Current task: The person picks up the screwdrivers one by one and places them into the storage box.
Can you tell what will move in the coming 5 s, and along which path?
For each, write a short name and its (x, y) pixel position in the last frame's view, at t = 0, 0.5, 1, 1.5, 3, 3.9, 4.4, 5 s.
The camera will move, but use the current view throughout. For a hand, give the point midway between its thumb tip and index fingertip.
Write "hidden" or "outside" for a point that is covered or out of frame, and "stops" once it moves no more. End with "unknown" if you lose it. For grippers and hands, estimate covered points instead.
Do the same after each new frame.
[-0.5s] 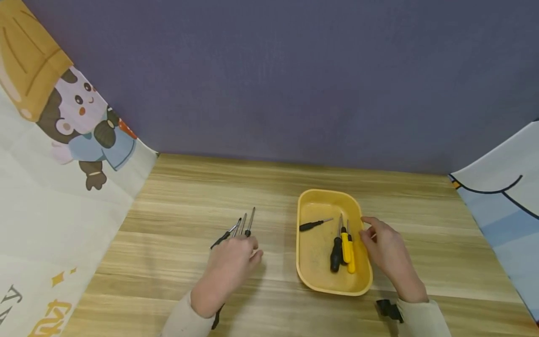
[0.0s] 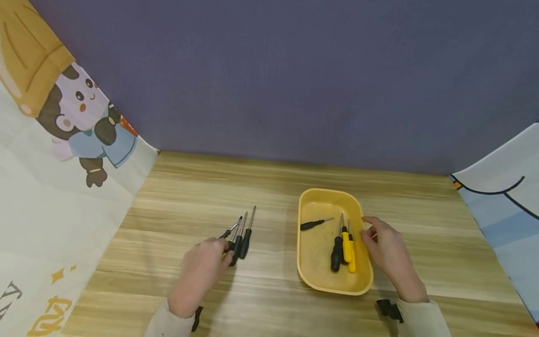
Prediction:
black screwdriver with yellow end cap: (230, 246) (230, 244) (230, 245) (238, 237) (338, 242) (354, 243) (352, 239) (352, 239)
left hand: (231, 259) (228, 260) (228, 260) (237, 250) (347, 233) (347, 234) (314, 233) (263, 240)

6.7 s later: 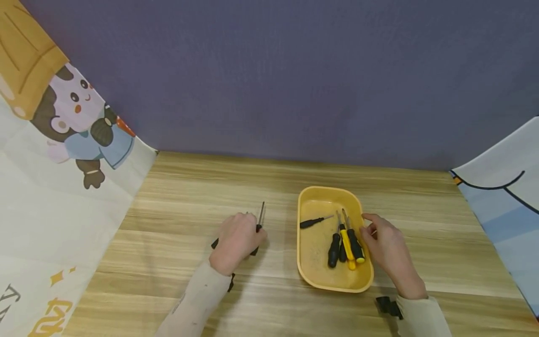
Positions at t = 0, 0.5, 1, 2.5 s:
long black screwdriver: (259, 228) (303, 216) (340, 223) (339, 232)
left hand: (259, 239) (305, 224) (341, 229) (322, 235)

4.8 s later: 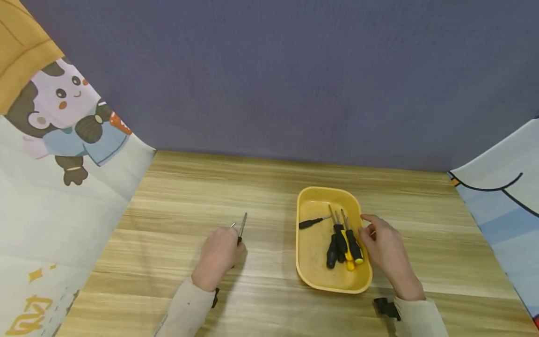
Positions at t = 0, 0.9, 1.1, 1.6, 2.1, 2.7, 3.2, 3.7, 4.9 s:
black screwdriver: (239, 240) (311, 221) (333, 220) (342, 237) (344, 241) (343, 232) stops
small black screwdriver: (232, 226) (232, 226) (232, 226) (232, 226) (232, 226) (232, 226) (229, 230) (227, 233) (244, 225)
left hand: (240, 250) (314, 232) (336, 230) (353, 230) (352, 231) (298, 232) (242, 238) (224, 242) (242, 235)

